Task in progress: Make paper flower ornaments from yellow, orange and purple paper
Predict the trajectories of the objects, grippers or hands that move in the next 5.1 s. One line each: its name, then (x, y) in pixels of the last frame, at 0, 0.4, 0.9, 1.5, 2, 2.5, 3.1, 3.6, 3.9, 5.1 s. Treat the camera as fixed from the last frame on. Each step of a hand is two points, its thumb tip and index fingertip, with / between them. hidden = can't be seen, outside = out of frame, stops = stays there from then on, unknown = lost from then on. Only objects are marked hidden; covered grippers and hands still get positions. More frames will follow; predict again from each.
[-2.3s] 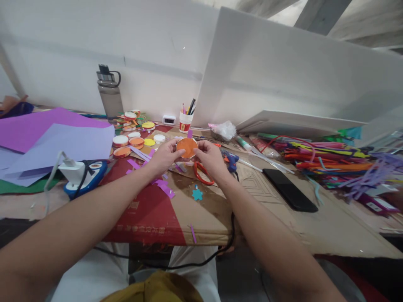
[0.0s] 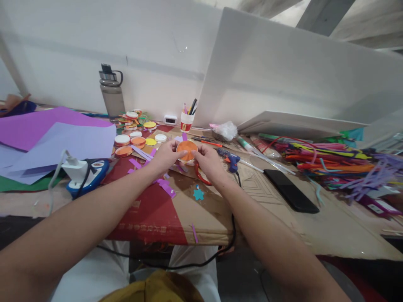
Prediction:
orange paper disc with purple tab: (186, 151) (188, 154) (190, 155) (186, 151) (182, 146) (174, 139) (176, 141) (176, 141) (177, 141) (172, 138)
left hand: (190, 152)/(186, 148) (191, 155)/(183, 152) (192, 149)/(189, 153) (190, 153)/(186, 150) (186, 148)/(181, 145) (178, 142)/(172, 139) (181, 144)/(174, 142) (178, 142)/(174, 141) (178, 142)/(174, 141) (173, 139)/(169, 140)
right hand: (191, 150)/(192, 152) (196, 151)/(196, 152) (194, 148)/(195, 152) (188, 154)/(188, 152) (188, 152)/(188, 151) (180, 171)/(180, 172) (182, 170)/(183, 174) stops

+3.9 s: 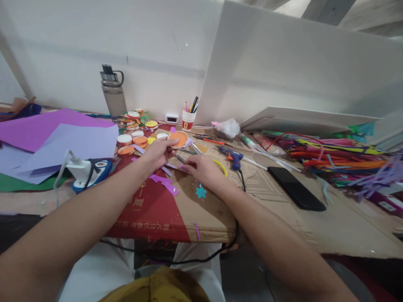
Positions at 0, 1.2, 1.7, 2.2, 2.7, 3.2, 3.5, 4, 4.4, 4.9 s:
blue hot glue gun: (235, 157) hidden (243, 131) (209, 137) (204, 141) stops

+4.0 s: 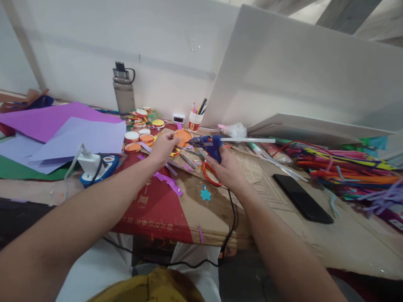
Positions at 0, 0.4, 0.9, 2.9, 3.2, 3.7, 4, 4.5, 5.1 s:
orange paper disc with purple tab: (183, 138) (181, 137) (184, 140) (178, 134) (176, 134) (176, 133) (177, 133) (178, 135) (185, 139)
blue hot glue gun: (212, 145) (211, 145) (212, 144) (247, 166) stops
small purple paper strip: (188, 168) (188, 168) (188, 168) (188, 168) (188, 168) (188, 168) (187, 168) (186, 167) (198, 145)
left hand: (183, 138)/(180, 140) (181, 137)/(179, 138) (185, 140)/(182, 142) (178, 136)/(174, 135) (177, 137)/(172, 136) (176, 134)/(173, 134) (178, 136)/(174, 135) (178, 136)/(175, 136) (186, 140)/(182, 138)
right hand: (206, 156)/(205, 145) (206, 156)/(205, 147) (207, 156)/(206, 144) (247, 156)/(250, 158) (195, 158)/(194, 154) (188, 167)/(189, 167) (187, 167)/(188, 168) (188, 169)/(188, 171) (198, 145)/(202, 146)

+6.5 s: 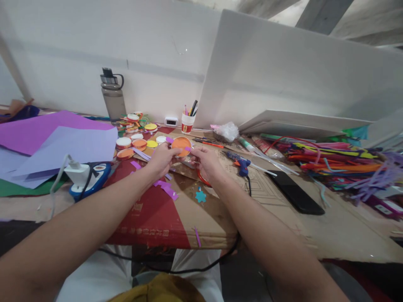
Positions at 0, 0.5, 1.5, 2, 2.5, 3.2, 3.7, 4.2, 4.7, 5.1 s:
left hand: (186, 150)/(180, 145) (186, 149)/(182, 148) (186, 149)/(182, 148) (186, 150)/(182, 147) (186, 149)/(182, 147) (192, 152)/(188, 151) (191, 152)/(192, 151) (190, 154)/(187, 155) (188, 147)/(182, 151) (184, 147)/(180, 147)

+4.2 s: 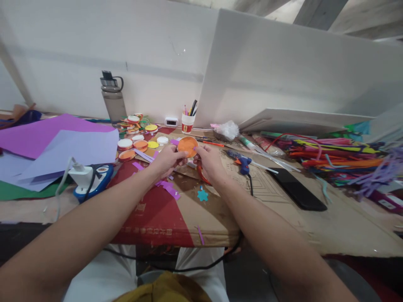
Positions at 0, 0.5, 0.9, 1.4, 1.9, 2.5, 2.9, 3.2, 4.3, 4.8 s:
orange paper disc with purple tab: (188, 147) (188, 145) (184, 141) (186, 144) (180, 140) (155, 131) (159, 132) (157, 131) (169, 140) (178, 144)
small purple paper strip: hidden hidden (193, 144) (194, 148) (189, 145) (162, 142) (165, 143) (161, 143) (173, 151) hidden
yellow layered paper disc: hidden hidden hidden hidden hidden (167, 155) (167, 155) (167, 155) (182, 140) (184, 142)
left hand: (191, 154)/(189, 154) (189, 147)/(183, 150) (185, 147)/(181, 147) (187, 149)/(183, 149) (181, 146)/(175, 145) (154, 133)/(152, 129) (156, 135)/(152, 133) (154, 133)/(150, 133) (171, 138)/(166, 138) (180, 140)/(180, 141)
right hand: (193, 147)/(196, 150) (192, 147)/(196, 150) (197, 144)/(198, 147) (193, 145)/(196, 147) (192, 146)/(194, 149) (196, 150)/(194, 151) (183, 161)/(178, 159) (173, 158)/(171, 155) (190, 138)/(187, 135) (185, 141)/(184, 137)

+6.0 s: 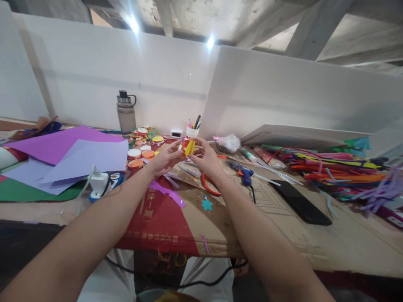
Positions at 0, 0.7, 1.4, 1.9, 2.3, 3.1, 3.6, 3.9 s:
yellow layered paper disc: (190, 148) (188, 148) (179, 145) (177, 143) (178, 143) (191, 150) stops
left hand: (185, 150)/(188, 140) (185, 153)/(187, 139) (179, 145)/(182, 142) (174, 143)/(180, 138) (175, 144)/(180, 139) (187, 147)/(192, 142) (180, 142)/(186, 140) (181, 143)/(188, 144)
right hand: (189, 155)/(190, 137) (186, 157)/(186, 137) (190, 149)/(194, 134) (196, 145)/(194, 145) (196, 145)/(193, 141) (185, 158)/(189, 138) (189, 157)/(191, 133) (197, 160)/(187, 136)

